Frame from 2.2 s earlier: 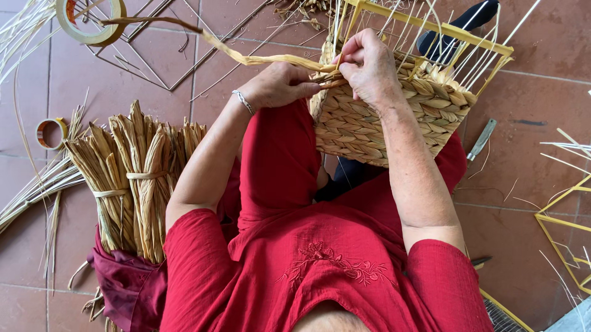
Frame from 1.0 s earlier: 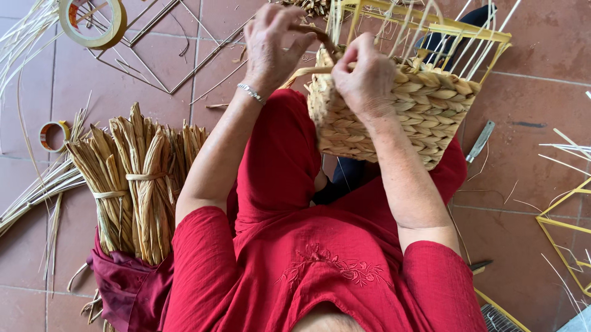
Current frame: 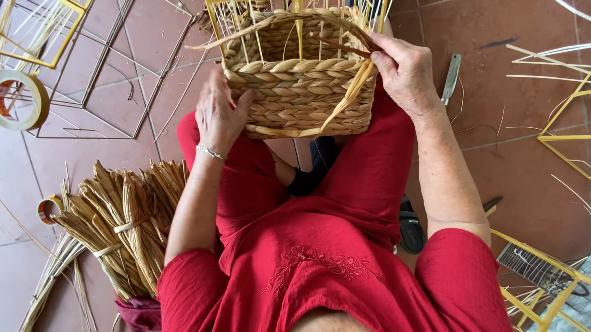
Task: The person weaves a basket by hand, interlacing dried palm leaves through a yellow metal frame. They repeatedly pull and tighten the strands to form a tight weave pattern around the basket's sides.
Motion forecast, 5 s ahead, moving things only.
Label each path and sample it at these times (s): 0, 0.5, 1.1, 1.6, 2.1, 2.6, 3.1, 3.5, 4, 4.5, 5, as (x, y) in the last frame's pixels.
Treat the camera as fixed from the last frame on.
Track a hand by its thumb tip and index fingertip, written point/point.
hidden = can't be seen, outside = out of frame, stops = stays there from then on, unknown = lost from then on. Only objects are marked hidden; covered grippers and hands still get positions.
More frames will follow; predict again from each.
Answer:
woven basket with yellow metal frame: (300, 69) (299, 69) (301, 66) (299, 69) (307, 94) (308, 87) (299, 82) (298, 69) (306, 70) stops
golden dried leaf strand: (344, 103) (344, 100) (353, 104) (347, 111) (338, 122) (345, 117) (334, 116) (339, 114) (359, 100) (311, 72) (286, 86)
pale wide dried leaf strand: hidden hidden hidden hidden hidden hidden (127, 129) (251, 79) (270, 79) (219, 103) (247, 101)
left hand: (249, 90)/(224, 74) (331, 79)/(336, 65) (351, 83)/(356, 77) (309, 69)/(313, 63) (165, 124)/(158, 127) (177, 176)/(172, 177) (181, 67)/(181, 74) (352, 66)/(348, 52) (359, 117)/(347, 94) (299, 76)/(279, 77) (334, 73)/(343, 54)
right hand: (370, 53)/(370, 35) (359, 55)/(364, 49) (363, 46)/(365, 36) (360, 47)/(365, 53) (360, 62)/(357, 57) (369, 75)/(364, 72) (367, 57)/(365, 47) (368, 71)/(374, 68) (367, 51)/(380, 33) (368, 57)/(359, 54) (364, 61)/(362, 55)

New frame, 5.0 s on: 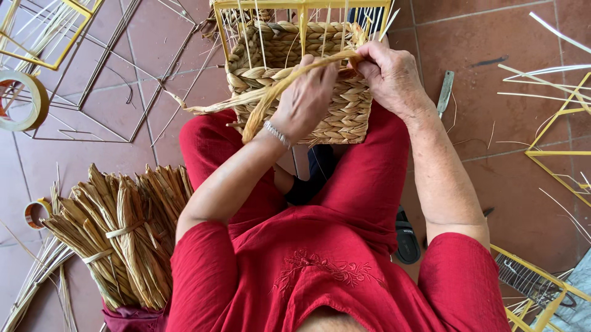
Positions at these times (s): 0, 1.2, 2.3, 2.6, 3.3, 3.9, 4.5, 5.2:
golden dried leaf strand: (282, 85) (278, 80) (257, 62) (257, 62) (266, 76) (297, 72) (284, 74) (238, 85)
pale wide dried leaf strand: (242, 100) (279, 114) (266, 40) (270, 38) (269, 35) (221, 91) (231, 91) (240, 31)
left hand: (329, 73)/(338, 53) (237, 97)/(230, 95) (314, 62)/(323, 46) (325, 34)/(322, 26) (325, 77)/(325, 79) (284, 73)/(279, 71) (280, 101)/(273, 79) (295, 74)/(302, 58)
right hand: (359, 62)/(357, 55) (343, 46)/(349, 55) (341, 62)/(340, 52) (345, 62)/(341, 53) (336, 65)/(338, 48) (326, 52)/(336, 60) (321, 40)/(315, 45) (315, 48)/(324, 36)

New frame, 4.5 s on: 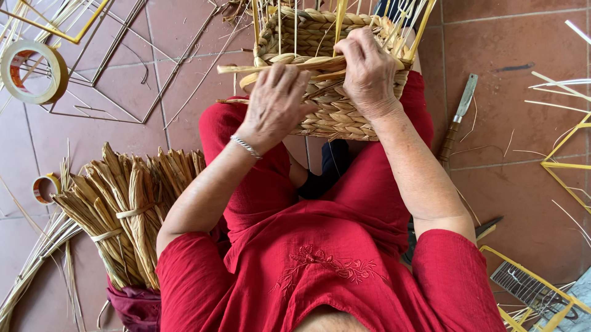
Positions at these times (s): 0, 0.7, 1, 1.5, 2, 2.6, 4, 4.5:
golden dried leaf strand: (309, 66) (262, 74) hidden hidden hidden hidden hidden hidden
pale wide dried leaf strand: (254, 79) (270, 19) (283, 48) (277, 36) (277, 41) (283, 46) (297, 18) (272, 69)
left hand: (301, 94)/(298, 71) (322, 67)/(331, 52) (316, 49)/(319, 39) (330, 33)/(335, 9) (324, 43)/(328, 36) (322, 49)/(326, 43) (277, 46)/(288, 43) (252, 52)/(262, 61)
right hand: (351, 35)/(344, 40) (345, 43)/(356, 31) (350, 40)/(354, 30) (331, 56)/(337, 54) (341, 48)/(349, 30) (334, 32)/(321, 15) (408, 48)/(419, 41) (405, 55)/(405, 57)

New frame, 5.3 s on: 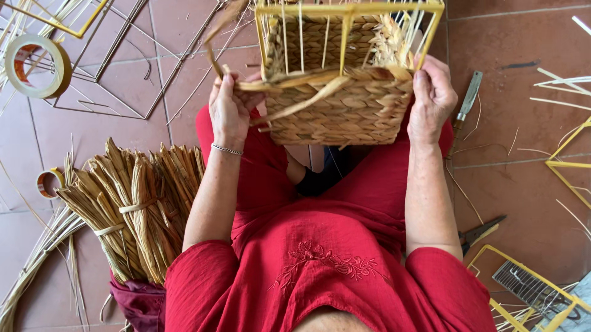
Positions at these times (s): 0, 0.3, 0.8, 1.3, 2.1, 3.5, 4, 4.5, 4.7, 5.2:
woven basket with yellow metal frame: (340, 74) (334, 76) (330, 71) (334, 71) (334, 65) (330, 65) (332, 77) (303, 100) (301, 96) (305, 89)
pale wide dried leaf strand: (268, 86) (244, 94) (243, 84) (308, 21) (288, 72) (245, 64) (271, 82) (246, 88) (245, 87) (241, 88)
left hand: (223, 76)/(233, 75) (252, 109)/(237, 91) (235, 80)/(235, 76) (314, 45)/(310, 39) (263, 76)/(263, 65) (271, 46)/(276, 44) (257, 83)/(247, 73) (155, 144)/(159, 149) (163, 178)/(165, 177) (166, 160)/(161, 154)
right hand: (415, 68)/(415, 57) (408, 66)/(418, 55) (318, 73)/(311, 64) (330, 58)/(330, 54) (310, 53)/(311, 55) (298, 60)/(293, 55) (290, 65)/(295, 68) (298, 77)/(291, 70) (301, 78)/(295, 72) (296, 73)/(292, 71)

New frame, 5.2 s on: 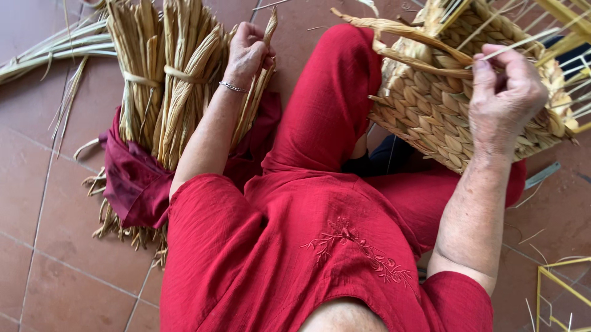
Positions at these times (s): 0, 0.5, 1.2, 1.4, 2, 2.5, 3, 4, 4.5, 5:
woven basket with yellow metal frame: (476, 83) (524, 80) (524, 84) (527, 86) (528, 84) (530, 86) (515, 85) (523, 87) (524, 83) (524, 80)
pale wide dried leaf strand: (411, 33) (459, 37) (397, 23) (450, 42) outside outside (435, 29) (426, 20) (433, 32) hidden
long greenish-tan dried leaf strand: (257, 78) outside (359, 0) (360, 10) (370, 9) (363, 18) (323, 26) (329, 22) outside outside
left hand: (262, 49)/(262, 39) outside (463, 60)/(478, 48) (419, 67)/(430, 44) (468, 50)/(490, 35) (466, 27)/(465, 30) (432, 15)/(420, 13) (406, 58)/(417, 30) (437, 4)/outside (463, 0)/outside
right hand: (482, 61)/(484, 56) (501, 60)/(507, 59) (497, 44)/(507, 42) (497, 38)/(513, 31) (490, 44)/(489, 41) (496, 37)/(494, 34) (469, 36)/(468, 48) (469, 49)/(468, 34) (464, 35)/(466, 34) (477, 24)/(481, 22)

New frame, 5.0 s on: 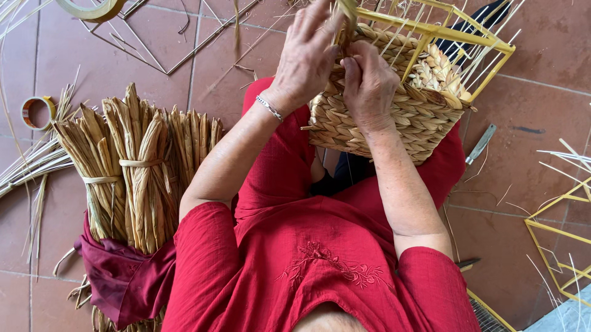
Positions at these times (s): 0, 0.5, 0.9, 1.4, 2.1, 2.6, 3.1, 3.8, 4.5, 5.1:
long greenish-tan dried leaf strand: (344, 11) (351, 10) (356, 10) (325, 28) (282, 18) (251, 57) (218, 94) (254, 72) (193, 114) (192, 115)
left hand: (328, 41)/(339, 4) (331, 48)/(343, 27) (334, 44)/(345, 14) (314, 48)/(316, 45) (258, 23)/(271, 30) (212, 45)/(225, 54) (212, 91)/(211, 105) (251, 73)/(254, 84) (300, 70)/(287, 65) (300, 95)/(295, 99)
right hand: (349, 52)/(352, 50) (323, 62)/(341, 60) (327, 70)/(337, 56) (466, 66)/(475, 59) (479, 83)/(471, 85) (476, 84)/(471, 83) (411, 82)/(411, 79) (332, 67)/(335, 58) (333, 62)/(335, 53) (331, 63)/(334, 54)

